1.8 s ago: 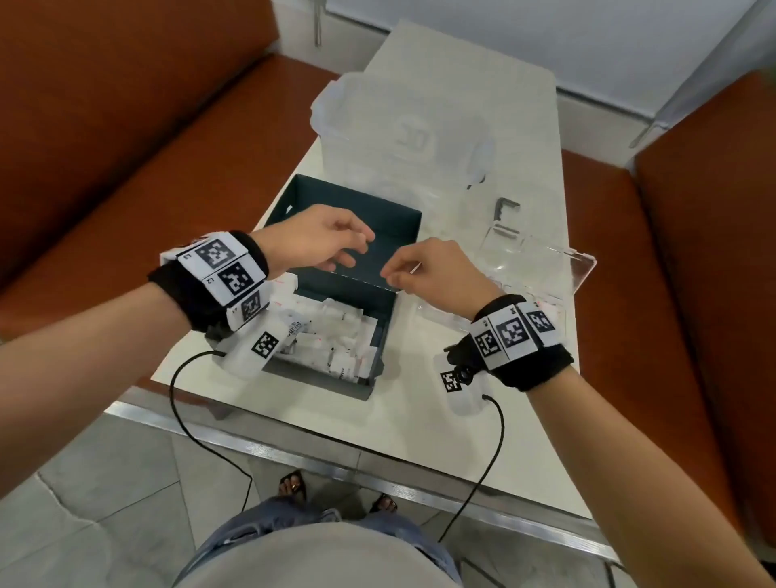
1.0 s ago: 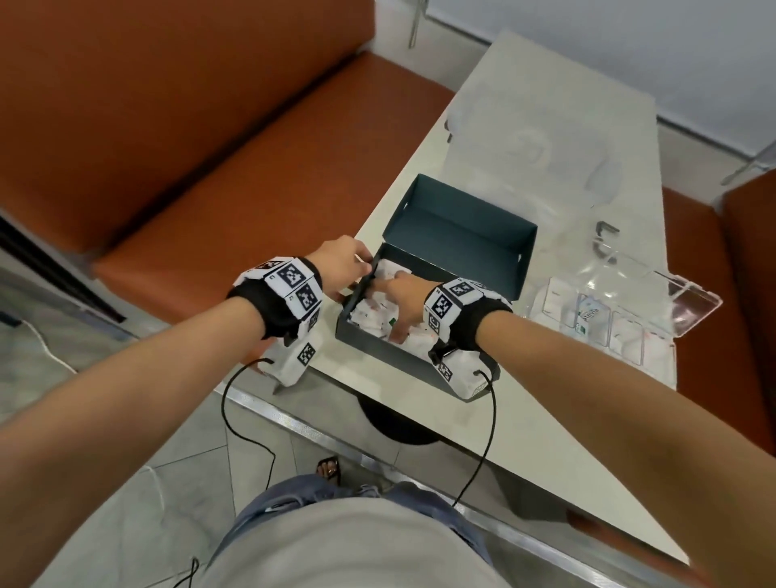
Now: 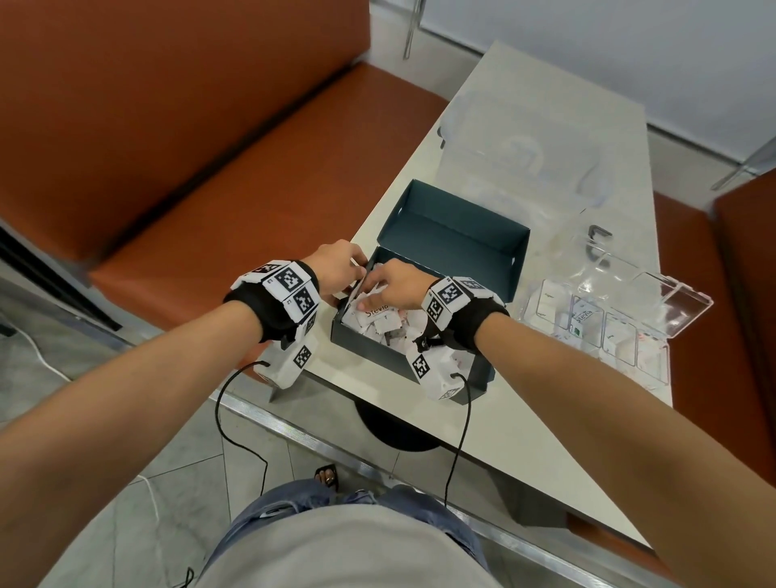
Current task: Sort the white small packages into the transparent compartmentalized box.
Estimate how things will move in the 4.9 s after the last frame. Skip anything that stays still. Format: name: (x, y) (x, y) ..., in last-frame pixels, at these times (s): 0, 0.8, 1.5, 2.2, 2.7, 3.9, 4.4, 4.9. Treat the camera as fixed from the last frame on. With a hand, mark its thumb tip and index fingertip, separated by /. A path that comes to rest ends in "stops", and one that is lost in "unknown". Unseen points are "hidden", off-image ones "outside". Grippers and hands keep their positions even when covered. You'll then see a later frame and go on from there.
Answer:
bunch of white packets: (371, 295) (383, 296) (516, 223) (575, 256) (578, 266) (565, 268) (575, 267) (577, 275)
white Stevia packet: hidden hidden hidden (607, 275) (619, 294) (605, 329) stops
small white packet: hidden hidden hidden hidden hidden (589, 274) (636, 286) (617, 341)
left hand: (361, 268)/(366, 263) (362, 270)/(366, 266) (524, 157)/(530, 202) (607, 265)/(614, 248) (605, 273)/(598, 269) (589, 259)/(587, 262) (600, 271)/(610, 271) (603, 276)/(610, 276)
right hand: (356, 307)/(363, 299) (387, 292)/(393, 291) (536, 213)/(528, 213) (610, 264)/(605, 258) (628, 295)/(629, 289) (612, 276)/(601, 280) (658, 280)/(658, 275) (627, 337)/(615, 334)

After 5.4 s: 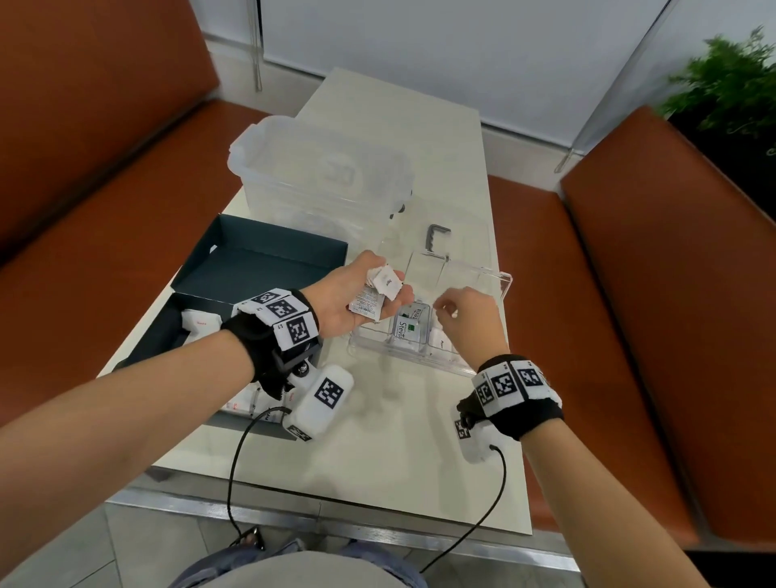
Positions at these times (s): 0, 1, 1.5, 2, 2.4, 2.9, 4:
bunch of white packets: (375, 292) (388, 283) (383, 291) (384, 292) (383, 295) (381, 296) (379, 280)
small white packet: hidden (411, 292) (415, 290) (448, 287) (444, 331) hidden (445, 336)
left hand: (386, 264)/(401, 278) (402, 277)/(407, 270) stops
right hand: (444, 304)/(437, 304) (421, 283)/(422, 284) (426, 283)/(428, 275) (458, 283)/(461, 274) (444, 324)/(441, 319) (456, 330)/(446, 326) (435, 278)/(430, 272)

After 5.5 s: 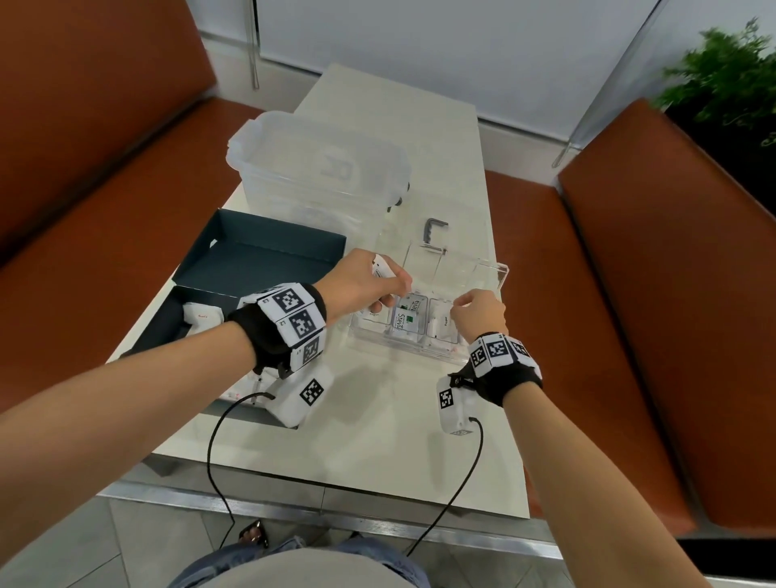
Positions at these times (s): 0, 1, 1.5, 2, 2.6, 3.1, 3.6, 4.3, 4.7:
bunch of white packets: (382, 268) (371, 291) (394, 302) (389, 279) (367, 279) (372, 278) (381, 297) (380, 294) (390, 288)
left hand: (404, 289)/(408, 286) (377, 219)/(400, 266) (421, 268)/(434, 290) (405, 253)/(408, 269) (366, 251)/(385, 271) (358, 274)/(379, 268) (388, 281)/(389, 265) (391, 269)/(384, 265) (358, 254)/(360, 245)
right hand: (459, 310)/(455, 305) (434, 294)/(439, 295) (404, 286)/(405, 279) (424, 250)/(421, 264) (424, 287)/(414, 284) (417, 311)/(407, 313) (389, 261)/(389, 259) (388, 273)/(395, 268) (405, 275)/(396, 272)

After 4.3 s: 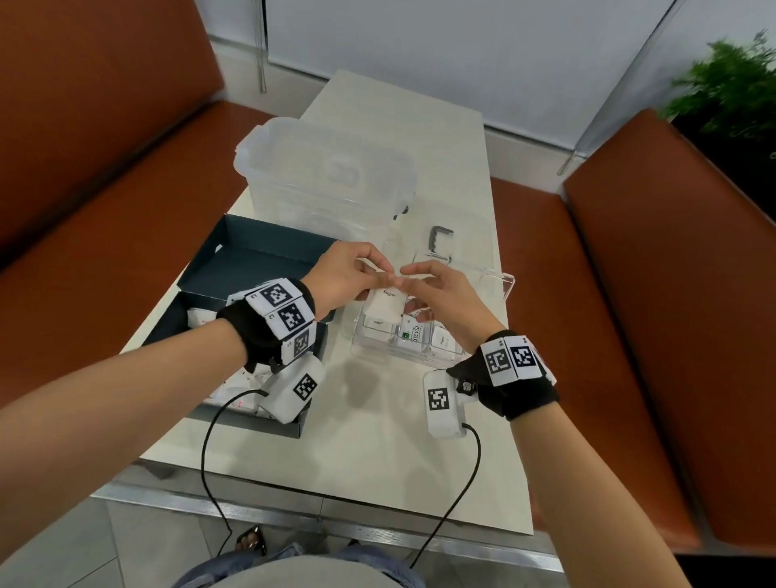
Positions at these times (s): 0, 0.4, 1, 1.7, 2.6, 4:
left hand: (398, 279)/(390, 275) (364, 263)/(367, 254) (353, 272)/(353, 261) (343, 275)/(343, 263) (177, 324)/(179, 296) (164, 315)/(171, 299)
right hand: (395, 283)/(401, 277) (411, 285)/(402, 281) (395, 306)/(382, 299) (388, 323)/(381, 315) (239, 367)/(233, 342) (186, 348)/(191, 333)

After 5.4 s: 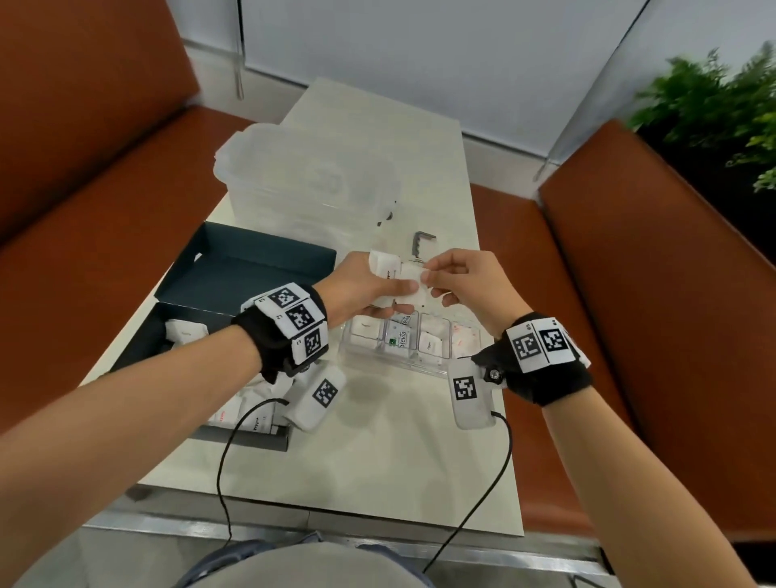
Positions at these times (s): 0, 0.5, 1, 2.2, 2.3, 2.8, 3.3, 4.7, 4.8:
handful of white packets: (388, 274) (351, 271) (363, 273) (426, 288) (421, 286) (391, 300) (389, 297) stops
small white packet: (413, 282) (438, 331) (431, 343) hidden hidden hidden hidden hidden hidden
small white packet: hidden hidden hidden (454, 317) (451, 310) (434, 338) (429, 343) hidden hidden
left hand: (420, 284)/(415, 274) (380, 276)/(378, 273) (391, 282)/(391, 278) (456, 316)/(448, 304) (453, 301)/(442, 299) (402, 288)/(411, 290) (400, 287)/(409, 288) (406, 297)/(409, 292) (405, 297)/(408, 292)
right hand: (423, 277)/(425, 272) (457, 314)/(449, 318) (445, 339)/(436, 330) (447, 296)/(443, 289) (453, 293)/(451, 289) (437, 328)/(435, 324) (437, 336)/(434, 326) (448, 318)/(439, 320) (443, 325)/(436, 326)

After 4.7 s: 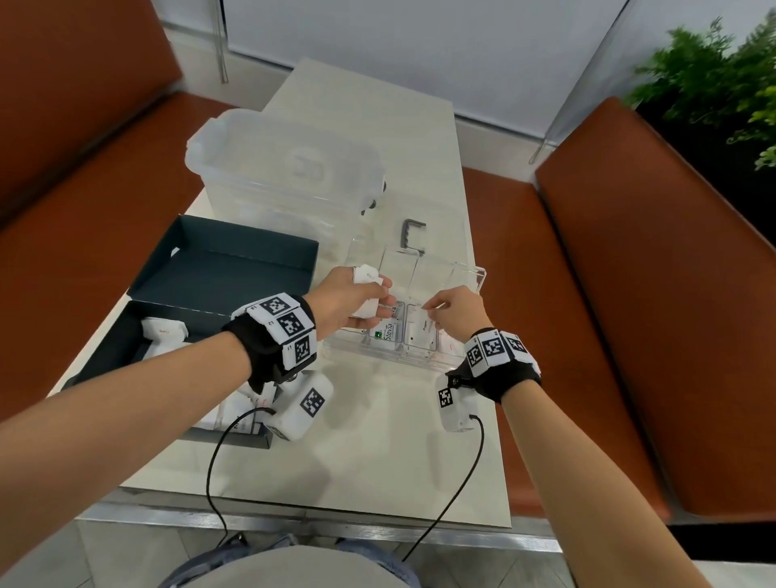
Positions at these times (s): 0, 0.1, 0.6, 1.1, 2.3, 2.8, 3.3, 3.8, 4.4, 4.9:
handful of white packets: (366, 290) (365, 290) (368, 296) (374, 282) (297, 261) (302, 266) (324, 279) (382, 271) (404, 285) (395, 287)
white packet with red print: hidden hidden hidden hidden hidden hidden (331, 271) (420, 294) (455, 329) (446, 337)
left hand: (388, 289)/(391, 284) (387, 289)/(390, 284) (379, 277)/(390, 281) (394, 293)/(396, 281) (321, 265)/(323, 264) (327, 260)/(327, 265) (324, 269)/(343, 264) (412, 293)/(404, 278) (432, 291)/(426, 294) (422, 293)/(417, 295)
right hand: (434, 309)/(425, 311) (429, 316)/(422, 317) (426, 331)/(414, 333) (406, 273)/(401, 272) (365, 304)/(356, 297) (358, 320)/(349, 310) (366, 283)/(358, 284) (427, 278)/(423, 279) (475, 317)/(464, 316) (457, 334)/(450, 324)

